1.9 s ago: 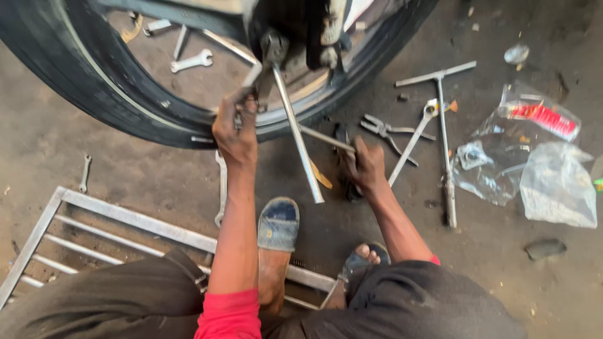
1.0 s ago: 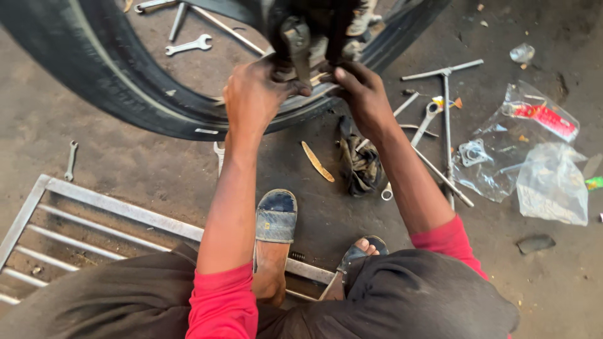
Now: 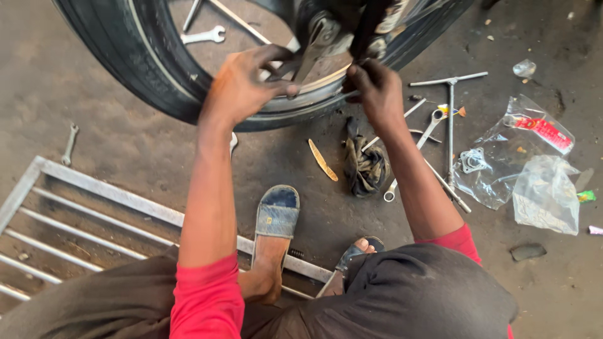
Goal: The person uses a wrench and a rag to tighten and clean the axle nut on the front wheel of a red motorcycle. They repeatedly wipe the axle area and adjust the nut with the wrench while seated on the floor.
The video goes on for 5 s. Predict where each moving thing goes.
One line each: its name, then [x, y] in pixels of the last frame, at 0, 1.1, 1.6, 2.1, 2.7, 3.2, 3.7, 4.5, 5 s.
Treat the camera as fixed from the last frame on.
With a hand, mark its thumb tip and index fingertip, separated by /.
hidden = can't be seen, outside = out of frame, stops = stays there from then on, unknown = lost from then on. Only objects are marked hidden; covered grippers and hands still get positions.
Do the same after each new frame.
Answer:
metal brake lever arm: [314, 52] [318, 52] [324, 57] [324, 63] [318, 68] [315, 75] [316, 75] [321, 67] [302, 68]
left hand: [302, 88]/[294, 51] [308, 30]/[340, 21] [307, 42]/[334, 22] [315, 43]/[331, 27] [306, 44]/[326, 32] [316, 51]/outside [316, 46]/outside [317, 50]/outside [310, 44]/outside
right hand: [351, 70]/[347, 75] [330, 38]/[308, 32] [326, 48]/[307, 58] [325, 54]/[307, 58] [319, 57]/[300, 58] [322, 63]/[320, 58] [327, 73]/[318, 76] [306, 101]/[310, 83] [286, 82]/[291, 86]

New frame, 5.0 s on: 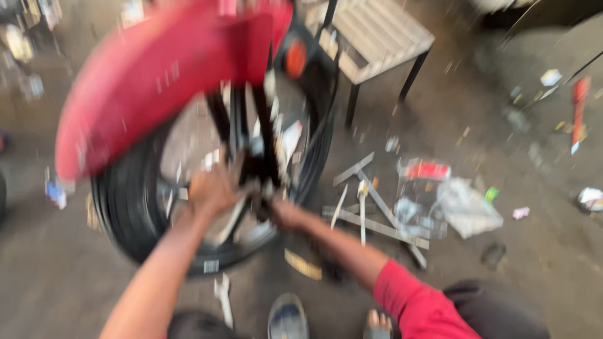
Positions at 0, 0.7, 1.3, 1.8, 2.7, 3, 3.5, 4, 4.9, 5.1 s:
short T-handle socket wrench: [375, 226] [375, 226] [367, 227] [375, 217] [309, 229] [310, 227] [329, 230] [343, 217] [337, 226] [317, 252]
left hand: [257, 188]/[242, 144] [250, 206]/[248, 143] [247, 202]/[244, 150] [255, 196]/[244, 143] [252, 198]/[250, 145] [254, 198]/[249, 144] [255, 199]/[250, 146] [250, 194]/[251, 146] stops
right hand: [255, 216]/[260, 217] [252, 214]/[259, 210] [381, 227]/[376, 209] [364, 239]/[360, 246] [315, 248]/[316, 254] [319, 247]/[322, 259] [319, 249]/[318, 257] [331, 248]/[328, 260] [327, 249]/[326, 258] [315, 254]/[316, 258]

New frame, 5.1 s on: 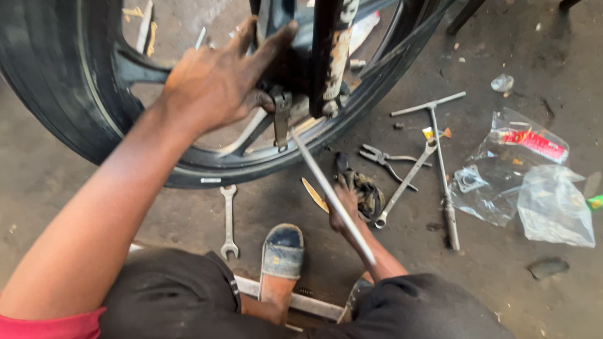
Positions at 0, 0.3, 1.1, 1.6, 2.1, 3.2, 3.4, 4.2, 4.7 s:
short T-handle socket wrench: [334, 200] [315, 177] [336, 215] [353, 222] [370, 204] [409, 234] stops
metal brake lever arm: [281, 120] [281, 120] [281, 120] [252, 118] [262, 109] hidden hidden [277, 125] [276, 116]
left hand: [267, 105]/[289, 24] [264, 102]/[283, 17] [261, 105]/[281, 23] [259, 83]/[255, 30] [248, 128]/[237, 111] [274, 78]/[274, 51] [272, 84]/[286, 69] [267, 100]/[291, 82] [287, 98]/outside
right hand: [331, 190]/[331, 194] [319, 186]/[318, 181] [326, 199]/[323, 204] [326, 208]/[328, 212] [370, 216]/[374, 220] [458, 136]/[471, 119] [310, 162]/[310, 157] [277, 113]/[265, 117] [273, 115]/[260, 120]

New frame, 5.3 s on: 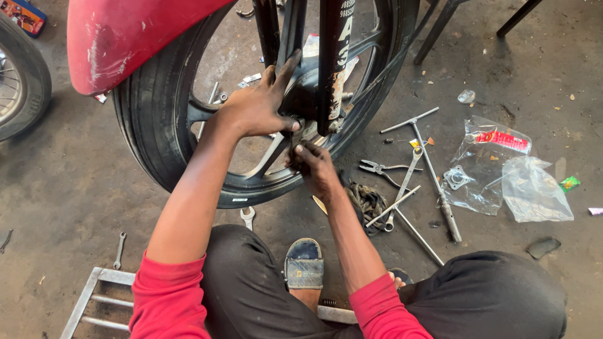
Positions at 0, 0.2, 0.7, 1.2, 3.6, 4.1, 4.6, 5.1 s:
left hand: [298, 131]/[294, 51] [298, 127]/[293, 50] [299, 127]/[296, 52] [295, 118]/[290, 57] [277, 80]/[263, 79] [320, 65]/[294, 27] [304, 111]/[300, 45] [297, 124]/[293, 57]
right hand: [294, 142]/[288, 146] [294, 143]/[282, 156] [296, 133]/[284, 157] [296, 133]/[283, 150] unknown

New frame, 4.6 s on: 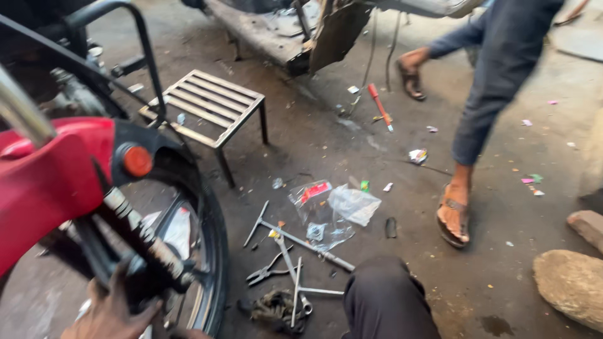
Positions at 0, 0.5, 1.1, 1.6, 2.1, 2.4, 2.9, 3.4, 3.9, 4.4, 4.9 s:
metal brake lever arm: hidden [157, 328] [171, 321] [160, 325] [168, 326] [161, 329] [159, 329] [161, 322] [161, 323] [158, 325] [158, 327]
left hand: [159, 290]/[119, 245] [157, 306]/[118, 258] [161, 305]/[116, 261] [166, 320]/[128, 256] [171, 320]/[125, 260] [163, 320]/[125, 259] [166, 315]/[124, 259] [162, 300]/[123, 256] [162, 300]/[123, 256] [164, 314]/[122, 257] [162, 317]/[118, 265]
right hand: [159, 337]/[155, 334] outside outside/[159, 318] outside/[172, 319] outside/[181, 309] outside/[175, 307] outside/[167, 330] outside/[170, 322] outside/[163, 329] [154, 335]/[160, 330] [153, 333]/[156, 322]

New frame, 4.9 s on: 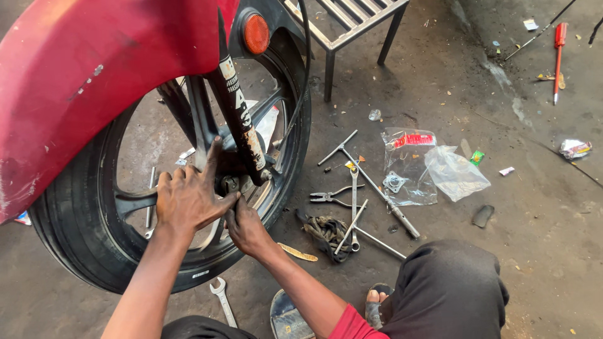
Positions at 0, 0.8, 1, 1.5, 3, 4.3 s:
metal brake lever arm: [232, 202] [228, 198] [219, 196] [247, 202] [241, 196] [240, 196]
left hand: [237, 196]/[214, 137] [224, 183]/[199, 175] [226, 193]/[206, 193] [234, 207]/[229, 205] [242, 196]/[243, 197] [240, 194]/[250, 197]
right hand: [227, 205]/[231, 197] [212, 206]/[221, 203] [217, 207]/[226, 205] [234, 205]/[234, 196] [234, 170]/[245, 169] [239, 172]/[243, 170]

